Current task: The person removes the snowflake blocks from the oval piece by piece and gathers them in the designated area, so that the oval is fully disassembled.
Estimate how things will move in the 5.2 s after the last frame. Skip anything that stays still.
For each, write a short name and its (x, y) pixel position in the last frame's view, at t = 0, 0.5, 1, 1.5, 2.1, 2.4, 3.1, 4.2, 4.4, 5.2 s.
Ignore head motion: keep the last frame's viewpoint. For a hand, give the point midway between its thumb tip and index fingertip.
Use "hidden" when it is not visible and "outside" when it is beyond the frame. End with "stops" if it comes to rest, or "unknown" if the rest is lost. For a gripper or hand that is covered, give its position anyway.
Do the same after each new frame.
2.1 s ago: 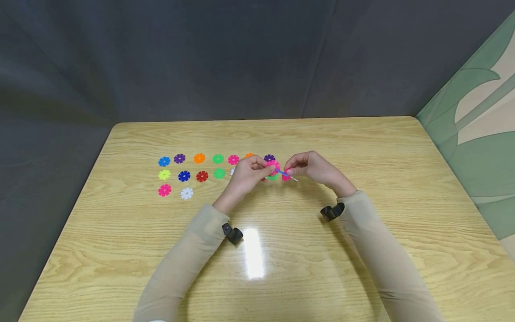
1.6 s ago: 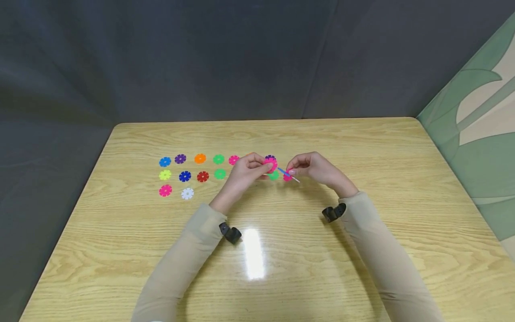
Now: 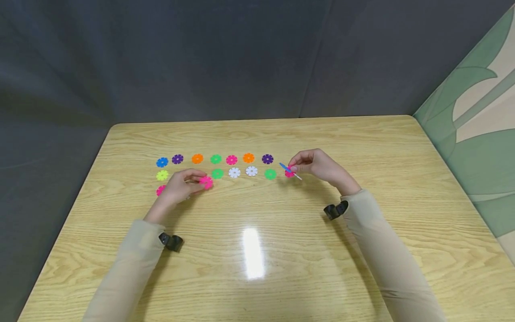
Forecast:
pink snowflake block: (206, 182) (208, 189) stops
light blue snowflake block: (285, 167) (285, 167) (286, 167) (284, 166) (280, 169) (277, 169) (273, 168) (273, 165) stops
white snowflake block: (297, 176) (298, 176) (298, 176) (297, 176) (294, 178) (291, 179) stops
left hand: (212, 180) (214, 187) (214, 188) (216, 181) (247, 171) (267, 170) (281, 167) (283, 164) stops
right hand: (296, 169) (296, 168) (296, 168) (296, 168) (291, 169) (288, 169) stops

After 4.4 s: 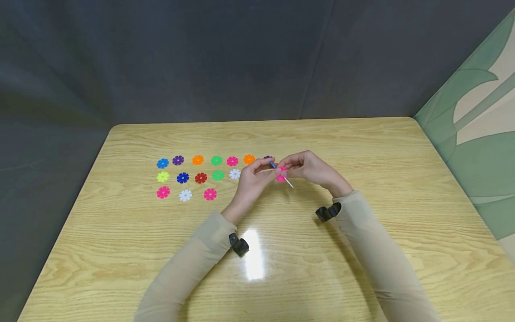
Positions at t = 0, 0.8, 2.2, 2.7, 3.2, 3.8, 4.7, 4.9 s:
light blue snowflake block: (274, 165) (275, 165) (275, 163) (276, 165) (262, 160) (251, 166) (234, 179) (233, 183)
left hand: (284, 165) (285, 164) (286, 164) (286, 164) (271, 158) (261, 166) (238, 177) (238, 180)

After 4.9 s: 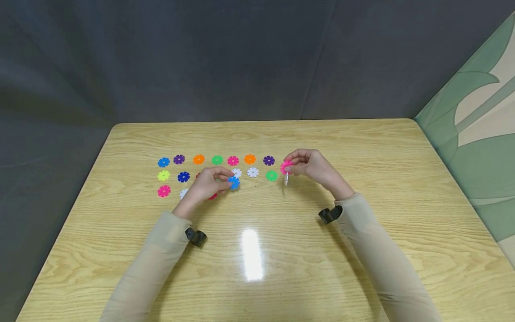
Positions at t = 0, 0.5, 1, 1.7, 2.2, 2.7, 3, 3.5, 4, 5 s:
white snowflake block: (286, 178) (284, 177) (282, 176) (276, 171) (271, 170) (270, 169) (269, 171) (272, 172) (272, 173) (255, 172)
left hand: (239, 180) (239, 184) (238, 185) (254, 171) (277, 168) (282, 168) (283, 171) (283, 172) (284, 173) (264, 168)

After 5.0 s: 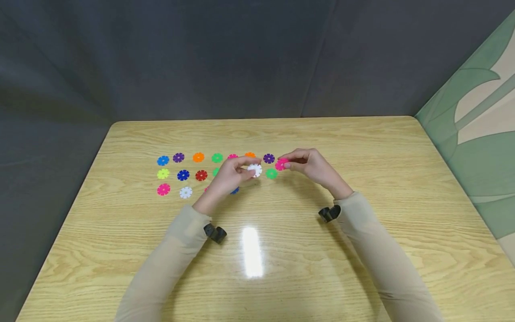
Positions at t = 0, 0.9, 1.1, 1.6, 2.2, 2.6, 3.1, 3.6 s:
white snowflake block: (255, 170) (255, 182) (254, 185) stops
pink snowflake block: (282, 165) (279, 174) (278, 177) (278, 182) (276, 186) stops
left hand: (264, 166) (262, 180) (261, 181) (257, 183) stops
right hand: (289, 163) (288, 173) (288, 174) (287, 180) stops

